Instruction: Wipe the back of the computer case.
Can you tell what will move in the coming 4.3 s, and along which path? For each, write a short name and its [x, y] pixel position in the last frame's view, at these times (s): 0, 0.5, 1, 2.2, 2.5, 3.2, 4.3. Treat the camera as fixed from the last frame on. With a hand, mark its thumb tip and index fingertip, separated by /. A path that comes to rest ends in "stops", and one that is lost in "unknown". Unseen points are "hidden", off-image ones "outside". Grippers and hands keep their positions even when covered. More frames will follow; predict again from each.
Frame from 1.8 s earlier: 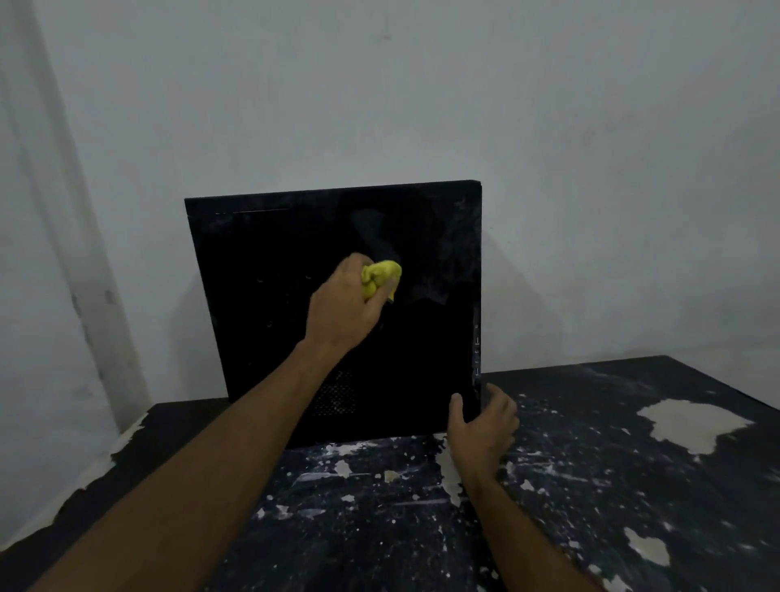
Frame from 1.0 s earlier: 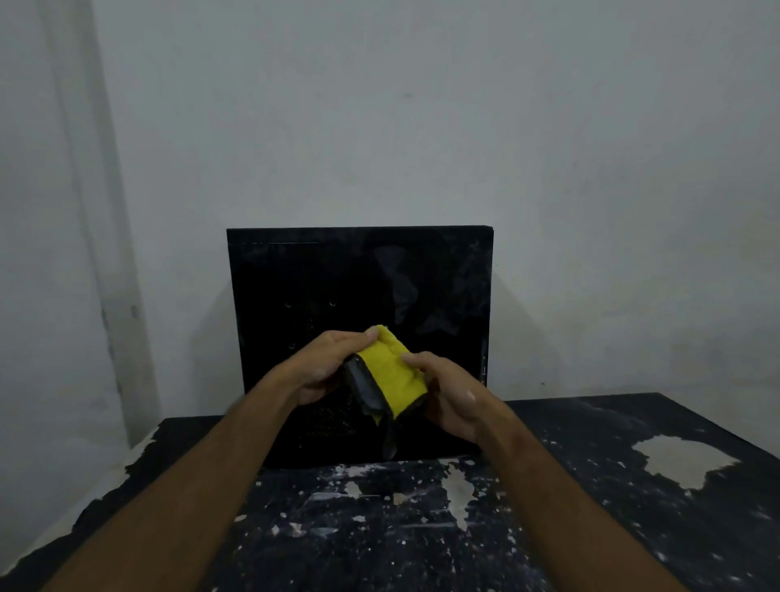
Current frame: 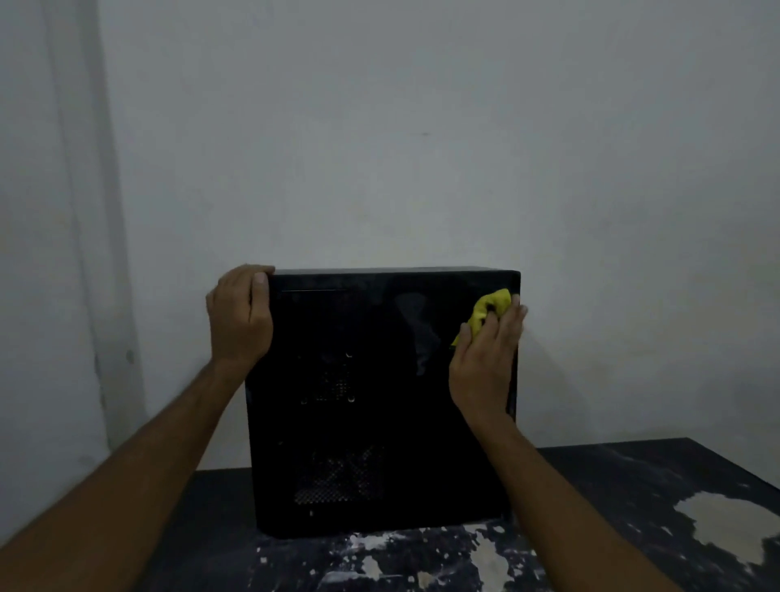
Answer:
yellow cleaning cloth: [486, 312] [254, 303] [391, 286] [280, 392] [414, 347] [456, 272] [336, 536]
left hand: [256, 277]/[272, 275] [225, 250]/[237, 234] [255, 275]/[270, 281] [246, 277]/[268, 278] [257, 284]/[268, 278] [254, 282]/[270, 275] [217, 391]/[236, 382]
right hand: [467, 324]/[491, 310] [272, 336]/[262, 289] [405, 316]/[400, 279] [310, 409]/[297, 384] [429, 371]/[421, 353] [446, 298]/[465, 274] [365, 530]/[334, 522]

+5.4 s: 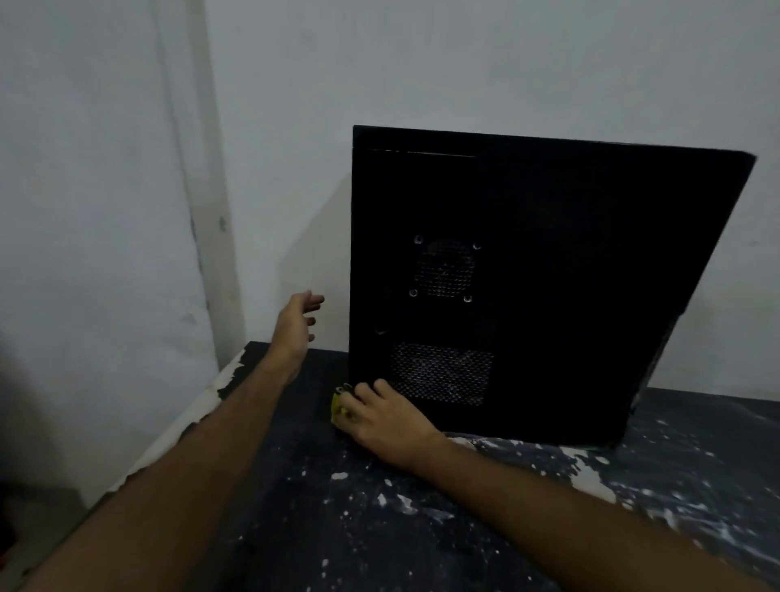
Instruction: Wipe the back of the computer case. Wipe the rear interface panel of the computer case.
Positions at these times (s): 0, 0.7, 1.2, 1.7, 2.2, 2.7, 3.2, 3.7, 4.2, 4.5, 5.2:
yellow cleaning cloth: [340, 408] [452, 231] [472, 217] [407, 143] [470, 144] [744, 243] outside outside outside outside hidden
black computer tower case: [524, 287] [524, 287] [514, 293] [513, 286] [548, 316] [683, 495] outside outside outside outside outside
left hand: [303, 296]/[326, 298] [338, 259]/[364, 272] [349, 261]/[366, 263] [356, 261]/[374, 274] [344, 269]/[372, 296] [389, 304]/[401, 368] [471, 391]/[451, 457] [526, 429]/[482, 498] [504, 404]/[503, 506] [480, 337]/[471, 399] unknown
right hand: [355, 428]/[340, 412] [457, 256]/[457, 218] [472, 241]/[478, 200] [420, 165]/[420, 139] [479, 177]/[484, 129] [737, 268]/[742, 241] outside outside outside outside unknown

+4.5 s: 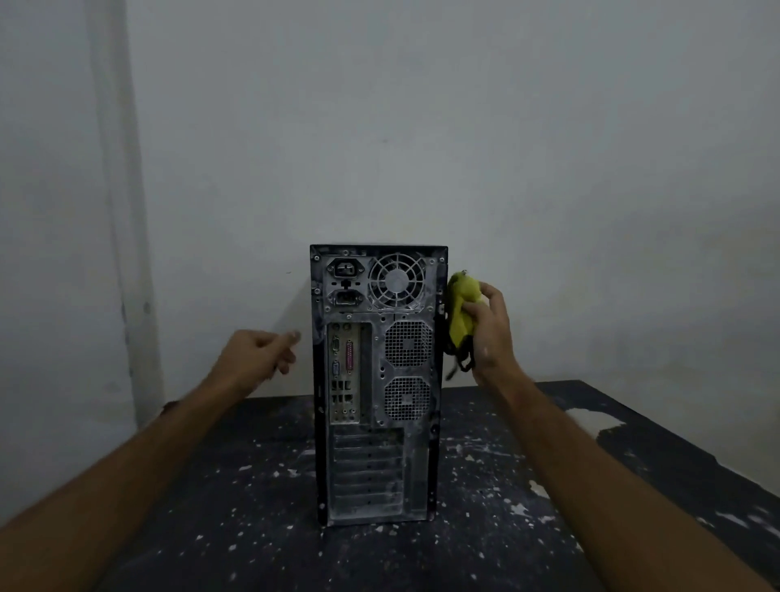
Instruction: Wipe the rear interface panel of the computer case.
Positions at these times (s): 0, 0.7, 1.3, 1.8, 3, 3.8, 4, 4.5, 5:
yellow cleaning cloth: [462, 312] [427, 278] [418, 270] [463, 285] [479, 252] [458, 277] [468, 249] [451, 315] [446, 271]
left hand: [296, 331]/[296, 359] [413, 267]/[410, 232] [388, 266]/[400, 244] [407, 291]/[414, 265] [340, 258]/[352, 240] [313, 261]/[324, 236] stops
right hand: [468, 307]/[466, 289] [441, 266]/[429, 248] [406, 287]/[427, 235] [443, 293]/[452, 255] [468, 263]/[479, 234] [447, 293]/[451, 259] [459, 264]/[462, 232] [442, 338]/[442, 301] [438, 291]/[442, 259]

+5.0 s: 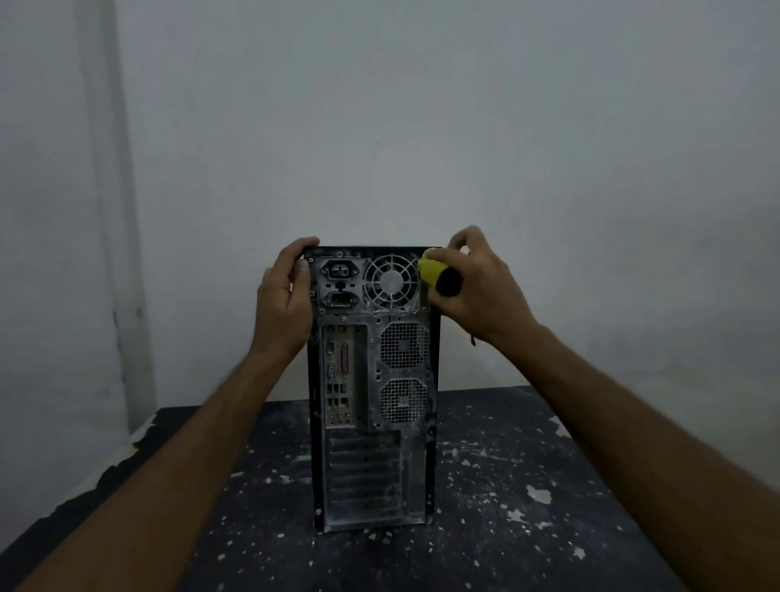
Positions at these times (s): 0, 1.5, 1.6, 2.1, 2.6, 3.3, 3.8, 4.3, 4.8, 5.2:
yellow cleaning cloth: [436, 272] [395, 269] [377, 305] [387, 273] [292, 239] [300, 271] [311, 317] [303, 324] [310, 311] [335, 323]
left hand: [300, 262]/[316, 243] [300, 260]/[313, 241] [300, 260]/[314, 241] [301, 259]/[302, 232] [295, 243]/[293, 215] [317, 277]/[301, 267] [325, 322]/[312, 307] [316, 327]/[307, 312] [323, 316]/[313, 298] [347, 334]/[341, 312]
right hand: [429, 293]/[433, 261] [387, 287]/[391, 257] [380, 323]/[368, 290] [374, 290]/[376, 248] [381, 251]/[379, 231] [412, 271]/[416, 247] [413, 272]/[416, 247] [423, 264]/[418, 247] stops

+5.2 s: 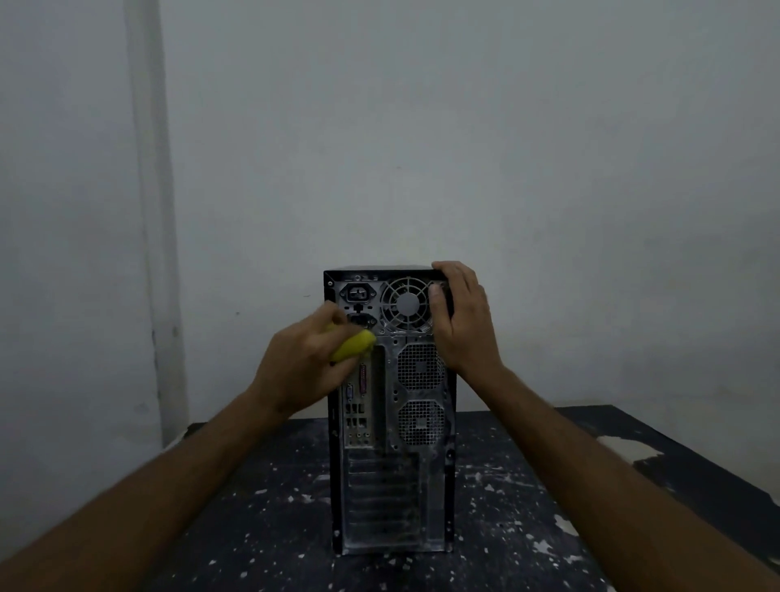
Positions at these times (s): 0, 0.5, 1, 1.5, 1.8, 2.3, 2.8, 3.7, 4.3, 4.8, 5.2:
yellow cleaning cloth: [353, 344] [335, 303] [334, 267] [389, 282] [362, 283] [361, 302] [370, 357] [387, 315] [436, 313] [418, 366] [447, 353]
left hand: [365, 355]/[359, 333] [345, 309]/[339, 287] [352, 270]/[339, 254] [401, 287]/[393, 274] [376, 291]/[369, 273] [373, 308]/[365, 291] [377, 366]/[371, 346] [410, 323]/[384, 306] [324, 280]/[321, 257] [332, 288]/[339, 266] [337, 291]/[340, 268]
right hand: [436, 287]/[435, 267] [434, 283]/[432, 268] [437, 283]/[434, 268] [442, 283]/[434, 269] [442, 283]/[431, 268] [443, 283]/[432, 268] [440, 283]/[432, 268] [401, 316]/[407, 312] [424, 313]/[432, 287] [415, 383]/[412, 354] [440, 366]/[445, 342]

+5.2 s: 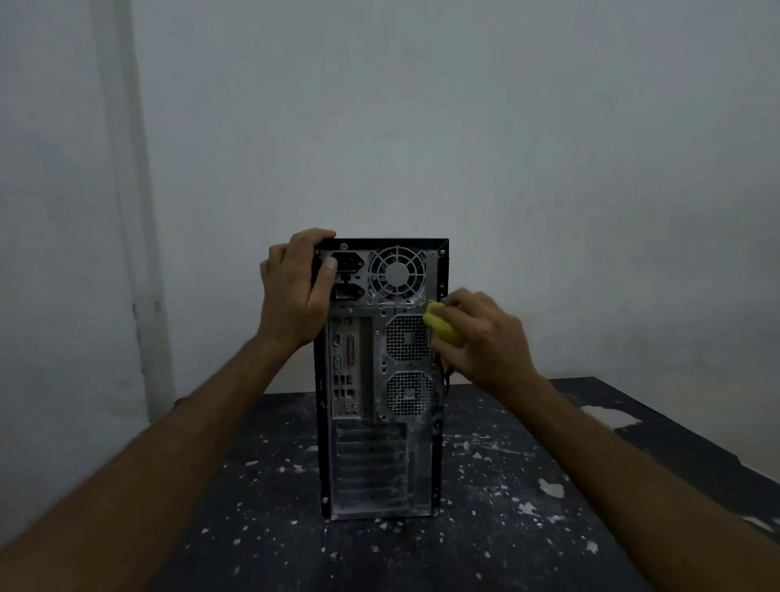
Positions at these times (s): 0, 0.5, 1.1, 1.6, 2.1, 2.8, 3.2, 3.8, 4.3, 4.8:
yellow cleaning cloth: [441, 325] [437, 349] [425, 361] [394, 343] [410, 335] [415, 364] [442, 373] [459, 361] [455, 410] [465, 394]
left hand: [328, 261]/[331, 237] [339, 266]/[332, 239] [354, 265]/[345, 238] [352, 266]/[344, 239] [335, 260]/[343, 238] [341, 263]/[344, 238] [343, 264]/[345, 237] [345, 265]/[345, 237] [337, 358]/[314, 342] [345, 390]/[317, 374]
right hand: [434, 338]/[439, 314] [433, 363]/[434, 337] [423, 380]/[422, 347] [395, 361]/[396, 328] [405, 348]/[413, 317] [415, 378]/[418, 350] [440, 384]/[443, 358] [452, 372]/[458, 348] [450, 419]/[451, 396] [459, 402]/[464, 384]

